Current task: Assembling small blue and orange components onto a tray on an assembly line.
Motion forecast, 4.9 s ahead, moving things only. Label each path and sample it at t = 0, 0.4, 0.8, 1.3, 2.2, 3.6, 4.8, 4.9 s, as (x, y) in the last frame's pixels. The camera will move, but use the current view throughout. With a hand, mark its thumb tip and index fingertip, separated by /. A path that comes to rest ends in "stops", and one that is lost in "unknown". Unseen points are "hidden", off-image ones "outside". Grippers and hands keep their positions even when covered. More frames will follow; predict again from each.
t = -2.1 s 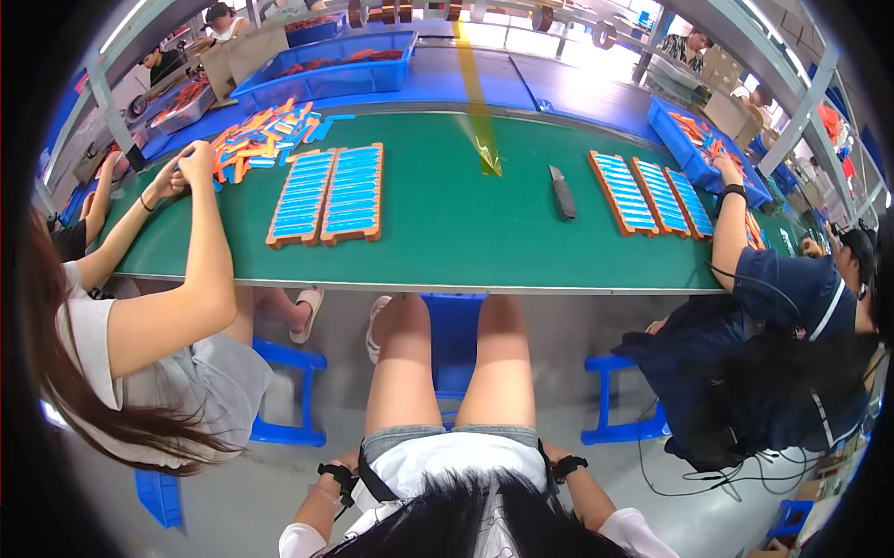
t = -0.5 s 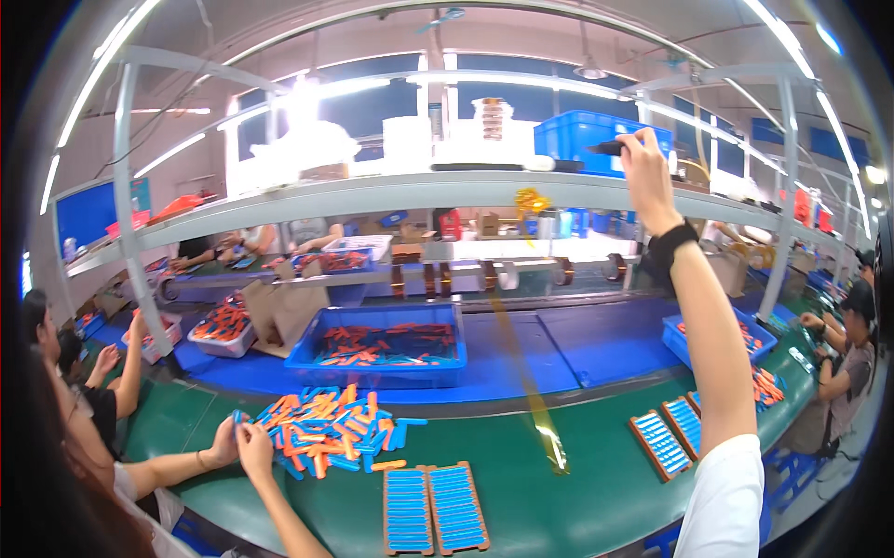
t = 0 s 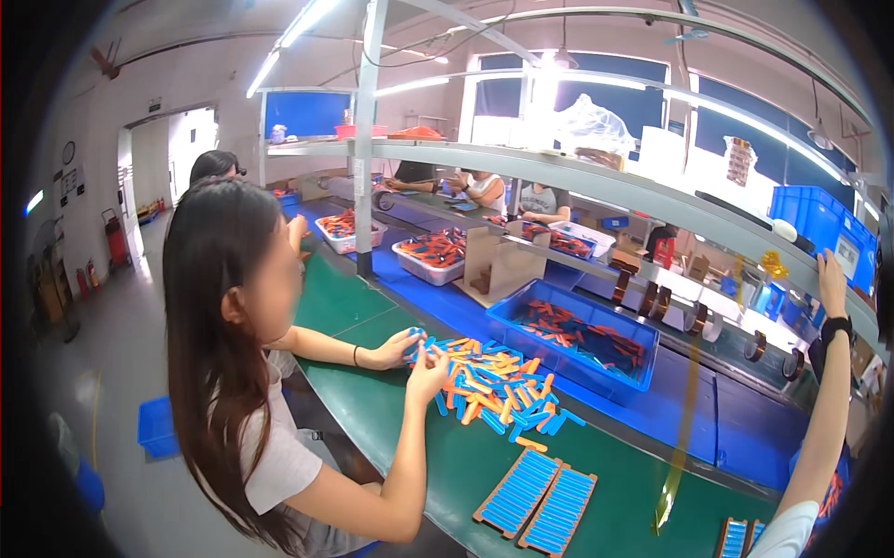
right hand: (823, 257)/(825, 253) (791, 383)/(796, 351) outside outside outside outside unknown

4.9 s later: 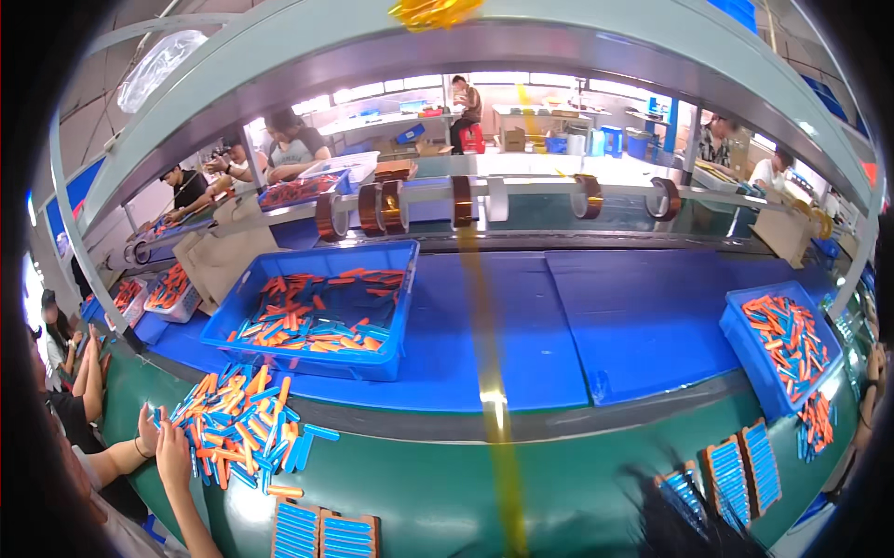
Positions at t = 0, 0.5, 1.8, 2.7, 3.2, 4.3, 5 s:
strip of amber tape: (492, 391) (492, 391) (531, 390) (494, 395) (496, 395) (489, 489) (470, 504)
left hand: (352, 521)/(349, 519) outside outside outside/(438, 537) (504, 530)/(508, 529) outside outside
right hand: (842, 444)/(835, 449) outside (540, 485)/(546, 486) (497, 503)/(491, 492) (504, 503)/(496, 486) outside outside

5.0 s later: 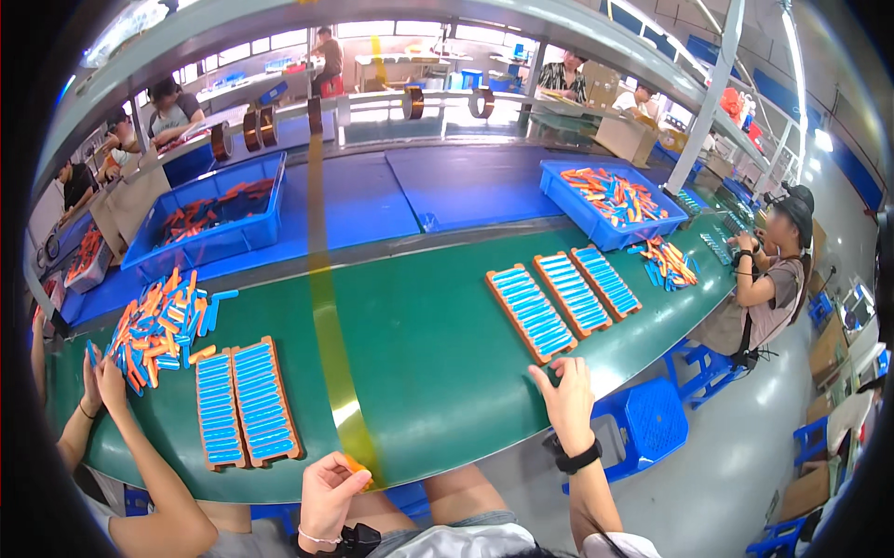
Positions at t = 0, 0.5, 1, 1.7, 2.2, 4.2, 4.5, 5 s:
strip of amber tape: (326, 314) (329, 325) (327, 329) (305, 325) (347, 311) (366, 338) stops
brown slotted tray: (531, 312) (529, 344) (522, 368) (367, 414) (355, 409) (382, 419) stops
row of blue plastic pieces: (531, 312) (529, 344) (522, 368) (367, 414) (355, 409) (382, 419) stops
left hand: (367, 474)/(359, 470) (356, 478)/(348, 471) (349, 480)/(347, 461) (328, 483)/(327, 475) (404, 484)/(392, 470) (410, 518)/(406, 509) (415, 515)/(416, 501) (404, 516)/(411, 498)
right hand: (536, 372)/(558, 371) (534, 407)/(554, 406) (549, 428)/(572, 363) (405, 480)/(415, 419) (404, 443)/(408, 444) (411, 455)/(415, 441) stops

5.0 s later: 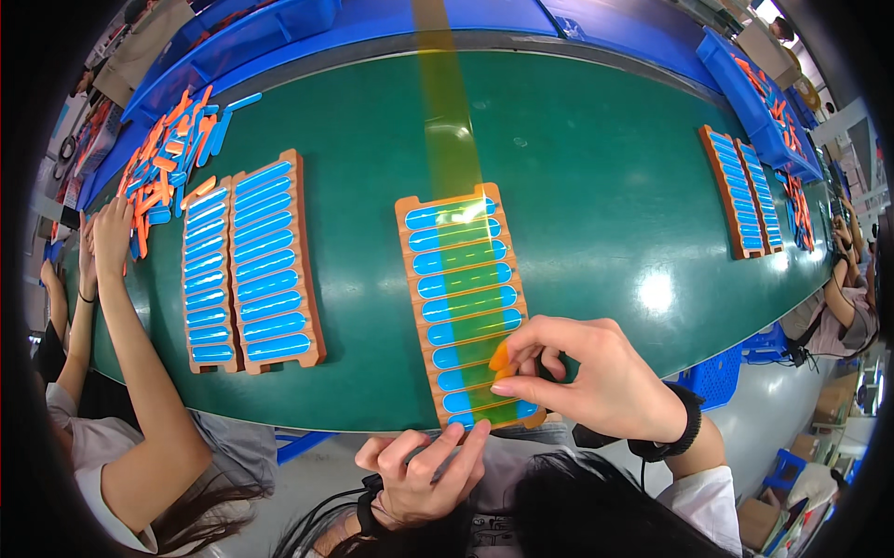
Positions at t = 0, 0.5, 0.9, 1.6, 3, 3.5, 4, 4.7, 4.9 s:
strip of amber tape: (453, 160) (456, 160) (457, 162) (515, 173) (470, 163) (475, 165) (479, 166) (472, 166) (466, 169)
right hand: (506, 385)/(516, 361) (506, 407)/(510, 358) (513, 403)/(512, 363) (551, 395)/(555, 346) (518, 416)/(513, 351) (521, 415)/(517, 351) (517, 426)/(521, 351) (518, 417)/(513, 353) (514, 417)/(509, 353)

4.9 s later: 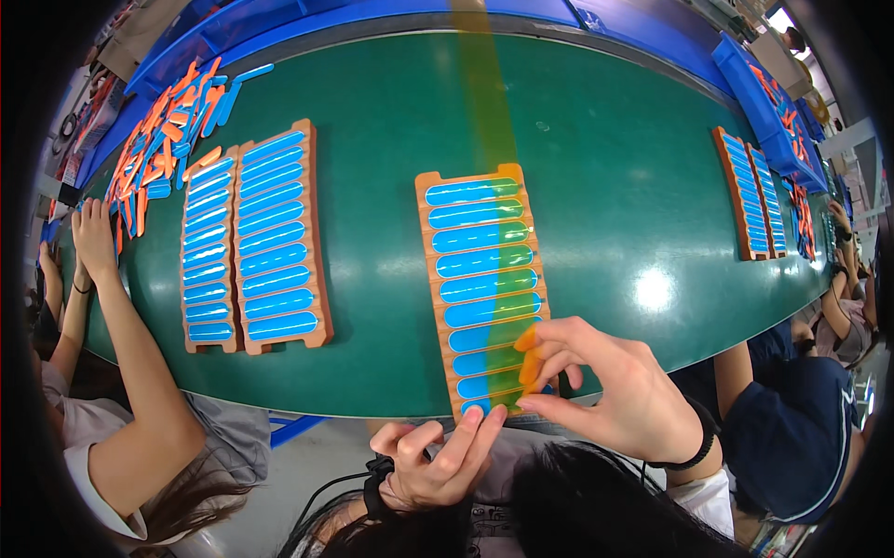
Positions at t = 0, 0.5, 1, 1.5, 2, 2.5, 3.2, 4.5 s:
strip of amber tape: (494, 146) (491, 145) (492, 135) (491, 126) (486, 118) (483, 109) (477, 128) (477, 65)
brown slotted tray: (483, 287) (497, 286) (493, 291) (496, 294) (499, 311) (501, 323) (492, 310) (492, 298)
left hand: (471, 438)/(493, 415) (478, 433)/(499, 409) (476, 436)/(499, 411) (472, 420)/(497, 402) (461, 430)/(497, 403) (479, 42)/(428, 60) (477, 68)/(489, 85) (484, 91)/(494, 112)
right hand: (532, 407)/(533, 339) (529, 402)/(533, 324) (557, 406)/(577, 289) (536, 393)/(574, 272) (527, 388)/(568, 267) (523, 380)/(567, 266) (516, 342)/(569, 231) (497, 187)/(518, 159)

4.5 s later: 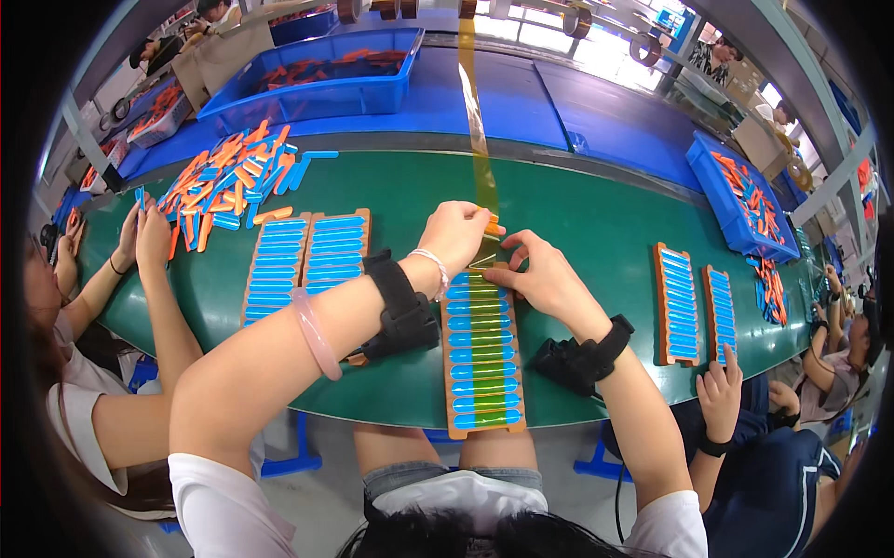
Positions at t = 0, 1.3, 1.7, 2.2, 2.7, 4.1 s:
strip of amber tape: (485, 188) (458, 35) outside (468, 90) (489, 105) (521, 210)
brown slotted tray: (481, 349) (502, 248) (649, 209) (755, 202) (755, 202) hidden
row of blue plastic pieces: (481, 349) (307, 276) (336, 277) (453, 309) (509, 315) (530, 461)
brown slotted tray of blue pieces: (337, 255) (337, 255) (337, 255) (337, 255) (337, 255) (449, 321)
left hand: (488, 209)/(493, 223) (289, 147)/(313, 160) (330, 182)/(356, 190) (443, 233)/(446, 238) (505, 254)/(504, 265) (491, 391)/(396, 361)
right hand: (490, 278)/(507, 259) (465, 287)/(427, 209) (613, 205)/(604, 186) (452, 222)/(449, 260) (539, 249)/(532, 275) (550, 457)/(535, 446)

